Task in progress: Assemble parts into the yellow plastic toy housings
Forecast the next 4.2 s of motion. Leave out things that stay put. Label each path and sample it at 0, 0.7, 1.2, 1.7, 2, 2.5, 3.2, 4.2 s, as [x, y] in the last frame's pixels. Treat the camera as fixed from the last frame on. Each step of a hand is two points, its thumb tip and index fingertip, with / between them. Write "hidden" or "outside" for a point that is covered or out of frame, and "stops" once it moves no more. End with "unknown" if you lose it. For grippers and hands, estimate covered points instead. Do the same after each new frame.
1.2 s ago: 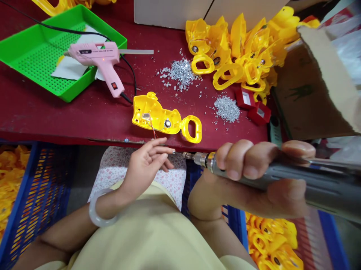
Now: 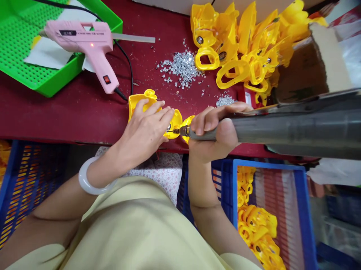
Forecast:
grey electric screwdriver: [276, 130] [342, 160] [307, 175] [349, 168] [357, 171] [314, 173] [336, 162] [336, 162]
yellow plastic toy housing: [166, 122] [163, 128] [161, 131] [161, 130] [162, 130] [158, 131] [162, 132] [163, 132]
left hand: [167, 133]/[179, 114] [161, 136]/[162, 135] [146, 116]/[147, 109] [160, 103]/[157, 99] [170, 97]/[165, 94] [161, 101]/[148, 99] [159, 104]/[159, 108] [165, 112]/[175, 101]
right hand: [230, 114]/[228, 112] [312, 140]/[328, 131] [288, 170]/[326, 172] [283, 158]/[307, 155] [286, 155]/[297, 149] [284, 162]/[313, 152] unknown

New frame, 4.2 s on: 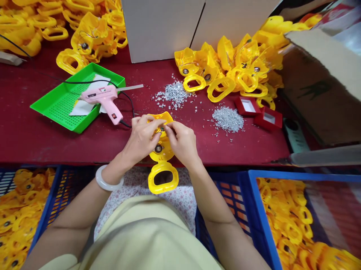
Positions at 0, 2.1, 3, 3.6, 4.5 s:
grey electric screwdriver: [327, 157] [327, 157] outside outside outside
left hand: [158, 132]/[165, 122] [161, 129]/[159, 128] [215, 138]/[224, 132] [206, 123]/[207, 122] [165, 160]/[169, 152]
right hand: [166, 127]/[163, 130] outside [291, 158]/[301, 153] [289, 164]/[301, 157] [284, 110]/[282, 107]

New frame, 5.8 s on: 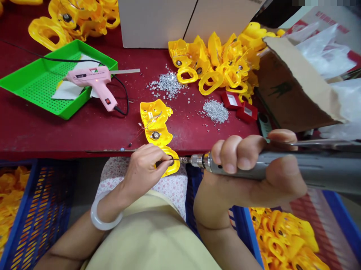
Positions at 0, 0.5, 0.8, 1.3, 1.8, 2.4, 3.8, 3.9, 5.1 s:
grey electric screwdriver: [285, 165] [271, 150] [280, 123] [282, 86] [274, 61] [265, 44] [261, 41] [261, 41] [222, 46]
left hand: [170, 158]/[169, 165] [170, 153]/[170, 148] [158, 123]/[155, 111] [156, 119]/[156, 120] [158, 114]/[158, 118] [158, 117]/[157, 124] [156, 118]/[156, 124] stops
right hand: [275, 153]/[280, 137] [273, 146]/[279, 127] [276, 110]/[275, 104] [243, 80]/[252, 78] [226, 58]/[233, 58] [196, 64]/[199, 63] [184, 68]/[181, 85] [184, 68]/[182, 88] [167, 75]/[170, 70]

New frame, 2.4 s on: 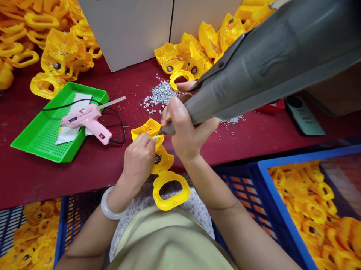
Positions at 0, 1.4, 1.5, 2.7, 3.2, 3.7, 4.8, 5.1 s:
grey electric screwdriver: hidden [249, 62] [249, 63] [201, 66] hidden outside hidden hidden
yellow plastic toy housing: [159, 160] [159, 160] [159, 160] [160, 158] [161, 158] [169, 157] stops
left hand: [154, 142]/[155, 147] [152, 142]/[155, 149] [153, 142]/[154, 148] [151, 141]/[154, 146] [146, 132]/[145, 127] [136, 165]/[130, 143] [148, 171]/[157, 159] [159, 162]/[163, 161]
right hand: [170, 97]/[176, 90] [160, 101]/[165, 115] [160, 101]/[165, 118] [146, 107]/[150, 99] [257, 128]/[267, 120] [269, 151]/[313, 136] [170, 158]/[170, 160] [169, 160]/[170, 161]

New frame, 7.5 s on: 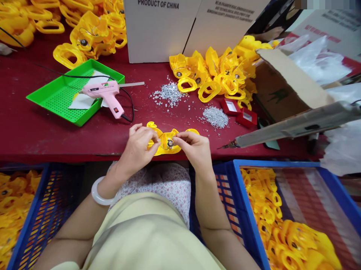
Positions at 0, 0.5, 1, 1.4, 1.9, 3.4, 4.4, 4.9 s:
left hand: [158, 141]/[157, 144] [162, 145]/[160, 147] [166, 152]/[163, 148] [163, 151]/[164, 153] [163, 151]/[163, 154] [164, 151]/[163, 153] [163, 151]/[165, 151] [167, 151]/[169, 139]
right hand: [173, 138]/[174, 138] [165, 141]/[168, 145] [181, 138]/[182, 142] [181, 136]/[182, 140] [181, 136]/[184, 141] [185, 143]/[179, 139] [182, 149]/[174, 143] [183, 149]/[174, 142]

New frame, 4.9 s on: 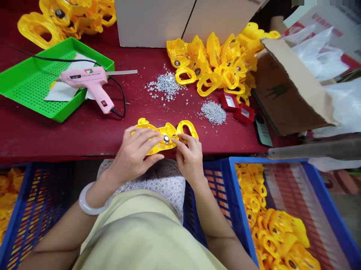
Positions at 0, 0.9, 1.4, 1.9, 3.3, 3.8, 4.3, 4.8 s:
yellow plastic toy housing: [164, 137] [170, 133] [134, 149] [135, 146] [136, 145] [132, 143] [56, 156] [17, 155]
left hand: [162, 152]/[165, 139] [163, 165]/[154, 162] [154, 145]/[153, 146] [158, 142]/[155, 147] [164, 145]/[162, 150] [159, 141]/[161, 143] [91, 139]/[95, 139] [55, 131]/[59, 131]
right hand: [179, 148]/[170, 140] [186, 158]/[184, 147] [166, 141]/[158, 137] [161, 147]/[159, 148] [172, 142]/[174, 139] [169, 146]/[168, 137] [108, 105]/[115, 99] [84, 99]/[96, 105]

